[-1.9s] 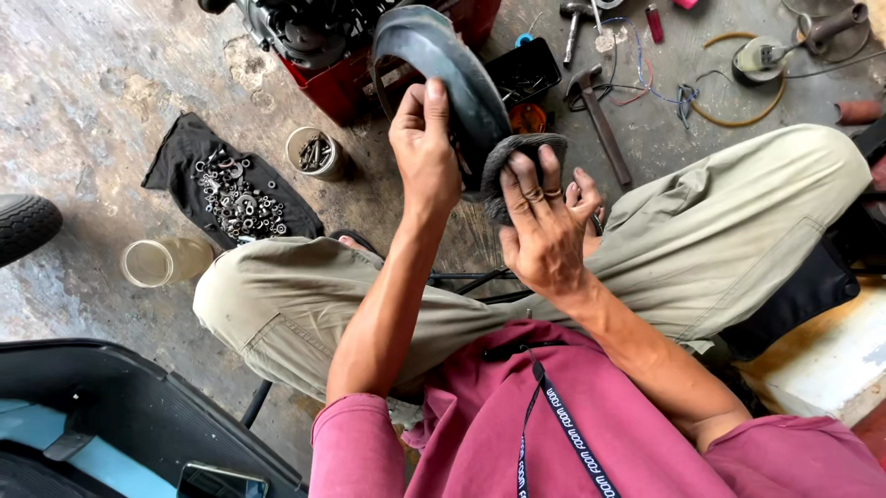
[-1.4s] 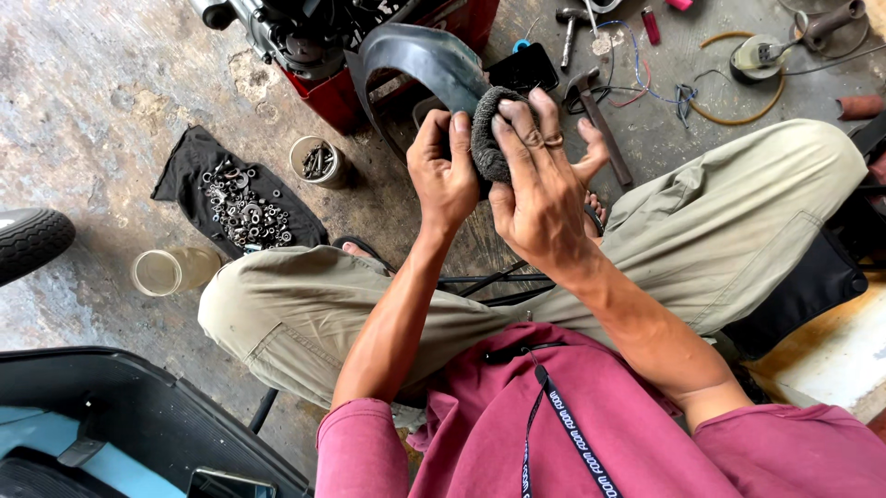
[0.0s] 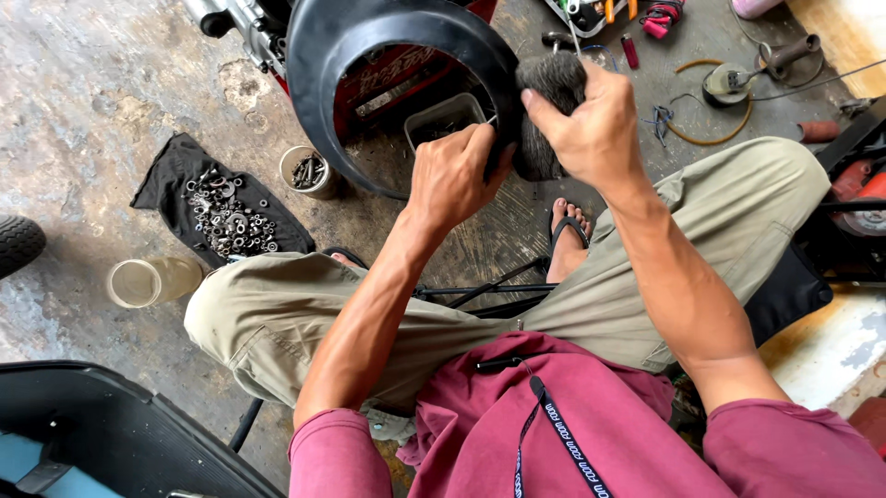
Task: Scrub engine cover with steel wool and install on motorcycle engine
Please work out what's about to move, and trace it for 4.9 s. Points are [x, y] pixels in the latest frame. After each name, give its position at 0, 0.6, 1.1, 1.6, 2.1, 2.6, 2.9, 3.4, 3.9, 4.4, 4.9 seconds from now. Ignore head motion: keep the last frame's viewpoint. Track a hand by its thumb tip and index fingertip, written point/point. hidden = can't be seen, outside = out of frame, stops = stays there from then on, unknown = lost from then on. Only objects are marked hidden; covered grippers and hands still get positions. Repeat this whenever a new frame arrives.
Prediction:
black ring-shaped engine cover: [401, 86] [447, 102] [469, 85] [497, 64] [473, 116] [490, 112] [475, 92] [470, 71] [479, 71] [445, 77] [482, 116]
dark steel wool pad: [548, 111] [549, 83] [573, 83] [599, 83] [536, 219] [485, 65] [509, 12] [416, 72] [404, 38] [418, 144] [441, 33]
left hand: [506, 142]/[481, 154] [534, 182]/[516, 183] [427, 124]/[453, 112] [367, 77]/[426, 71] [383, 106]/[418, 80] [418, 117]/[431, 86] [410, 125]/[411, 62] [393, 100]/[385, 51] [364, 82]/[367, 42] [336, 81]/[354, 52] [389, 94]/[393, 65]
right hand: [525, 96]/[531, 90] [522, 72]/[543, 64] unknown

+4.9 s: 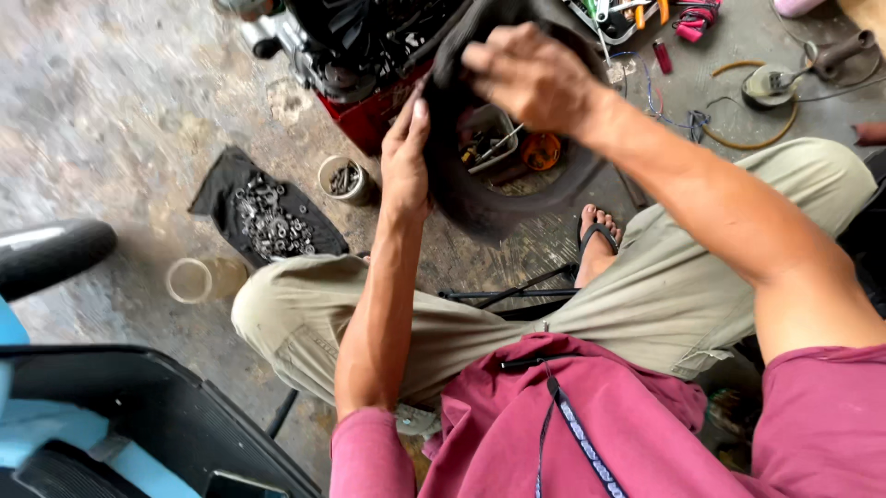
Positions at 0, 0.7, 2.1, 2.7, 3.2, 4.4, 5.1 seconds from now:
black ring-shaped engine cover: [509, 125] [468, 100] [465, 103] [466, 125] [493, 134] [485, 164] [442, 145]
dark steel wool pad: [471, 48] [500, 133] [478, 131] [461, 169] [435, 156] [457, 103] [453, 92]
left hand: [422, 106]/[427, 79] [421, 102]/[410, 38] [411, 117]/[391, 62] [406, 109]/[393, 89] [405, 119]/[401, 106] [405, 127]/[406, 126] [355, 113]/[353, 106]
right hand: [476, 87]/[470, 77] [525, 138]/[504, 136] [509, 156]/[479, 125] [498, 181]/[464, 168] [444, 175]/[423, 169] [478, 113]/[456, 100] [478, 106]/[454, 94]

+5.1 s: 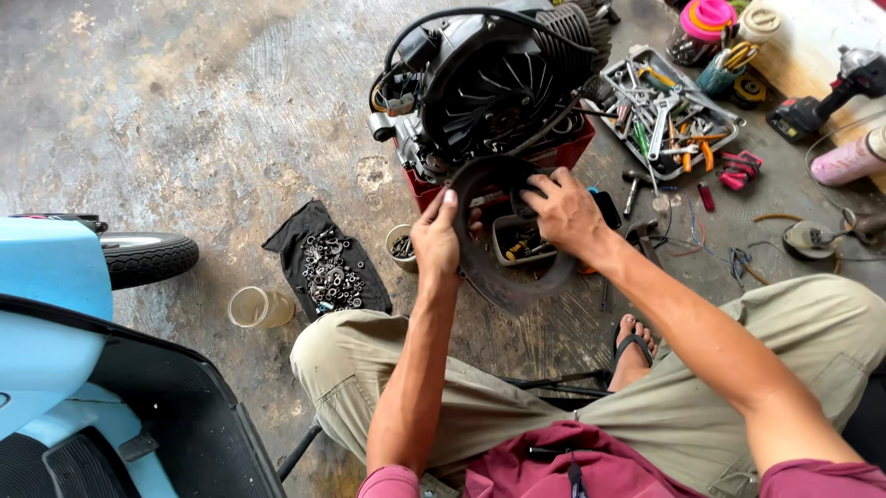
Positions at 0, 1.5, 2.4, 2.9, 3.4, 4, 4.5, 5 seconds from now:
black ring-shaped engine cover: [515, 232] [496, 215] [445, 205] [450, 236] [489, 213] [528, 162] [493, 135] [472, 147]
dark steel wool pad: [529, 194] [547, 115] [584, 207] [524, 295] [510, 303] stops
left hand: [453, 194]/[448, 189] [434, 191]/[432, 175] [399, 187]/[385, 169] [399, 211]/[386, 190] [398, 189]/[399, 190] [474, 216]/[448, 183] [455, 190]/[409, 172] [434, 191]/[395, 172]
right hand: [546, 208]/[528, 195] [568, 138]/[557, 100] [594, 206]/[585, 195] [522, 293]/[516, 262] [532, 222]/[546, 186] [585, 185]/[587, 174] [548, 170]/[551, 157] [516, 17]/[511, 30]

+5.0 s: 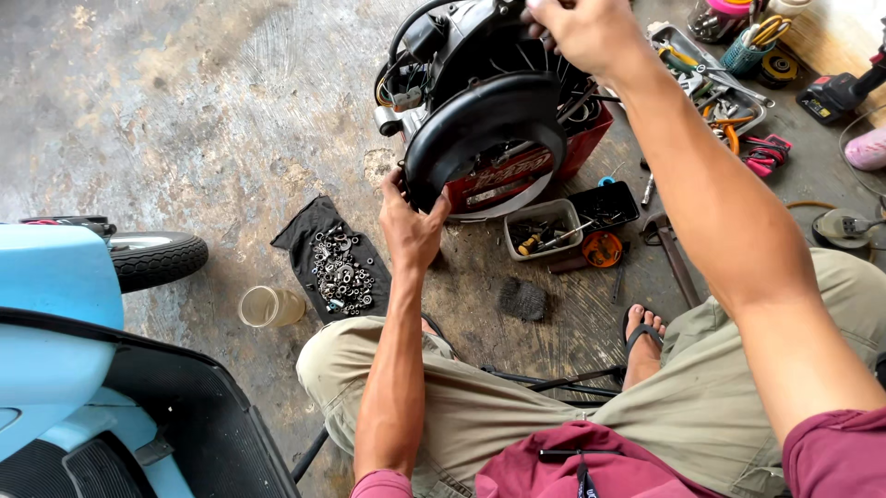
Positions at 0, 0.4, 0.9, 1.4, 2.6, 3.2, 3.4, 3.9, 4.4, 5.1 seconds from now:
black ring-shaped engine cover: [485, 142] [490, 157] [495, 170] [494, 176] [486, 175] [474, 180] [465, 188] [471, 191] [479, 194] [462, 189]
left hand: [445, 190]/[404, 171] [450, 195]/[413, 168] [452, 202]/[415, 171] [449, 207]/[418, 177] [445, 206]/[410, 174] [432, 212]/[401, 180] [420, 219]/[389, 185] [425, 224]/[398, 189] [443, 222]/[409, 184] [439, 213]/[405, 179]
right hand: outside/[526, 14] [502, 8]/[503, 23] [502, 18]/[503, 44] [505, 19]/[510, 45] [516, 21]/[503, 49] unknown

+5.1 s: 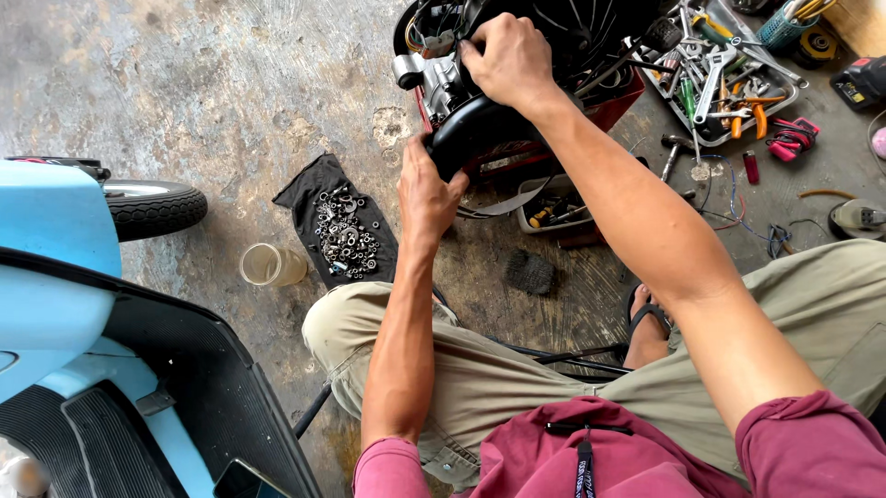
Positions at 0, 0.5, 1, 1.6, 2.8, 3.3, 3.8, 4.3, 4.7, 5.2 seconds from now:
black ring-shaped engine cover: [487, 149] [467, 159] [460, 157] [470, 162] [519, 134] [562, 55] [560, 58] [561, 38] [567, 29] [563, 24]
left hand: [461, 174]/[427, 135] [428, 179]/[402, 140] [417, 180]/[394, 139] [433, 183]/[404, 140] [471, 162]/[438, 124] [505, 98]/[456, 83] [503, 96]/[456, 75] [506, 81]/[452, 67] [513, 74]/[458, 66] [513, 73]/[455, 67]
right hand: [459, 45]/[475, 56] [458, 48]/[472, 52] [458, 41]/[478, 73] [459, 51]/[474, 60] [620, 16]/[616, 7] [672, 24]/[665, 21] [628, 23]/[622, 30] outside outside outside

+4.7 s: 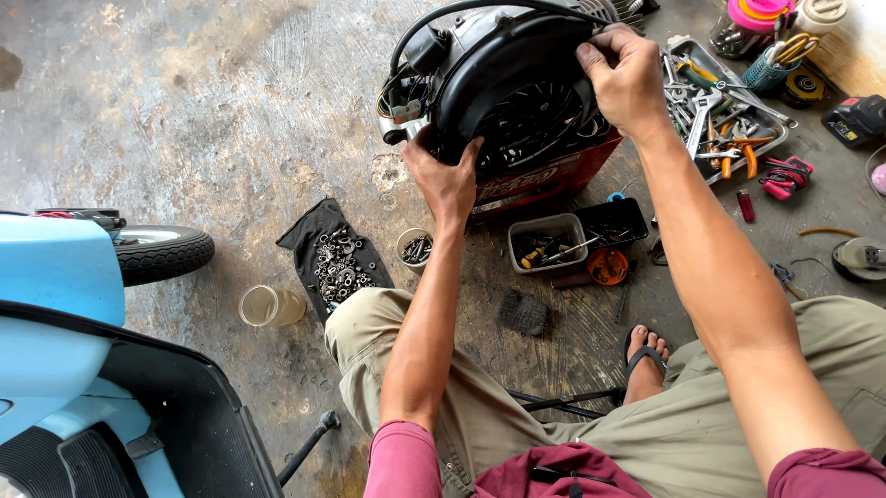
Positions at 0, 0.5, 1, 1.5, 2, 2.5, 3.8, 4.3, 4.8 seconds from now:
black ring-shaped engine cover: [523, 94] [519, 90] [517, 91] [515, 96] [511, 95] [507, 96] [510, 104] stops
small metal screw: hidden hidden hidden hidden hidden [537, 50] [514, 32] hidden hidden
right hand: [577, 48]/[578, 51] [575, 39]/[575, 41] [572, 41]/[571, 43] [571, 39]/[568, 46] [571, 53]/[570, 46] [539, 58]/[546, 48] [515, 37]/[519, 31] unknown

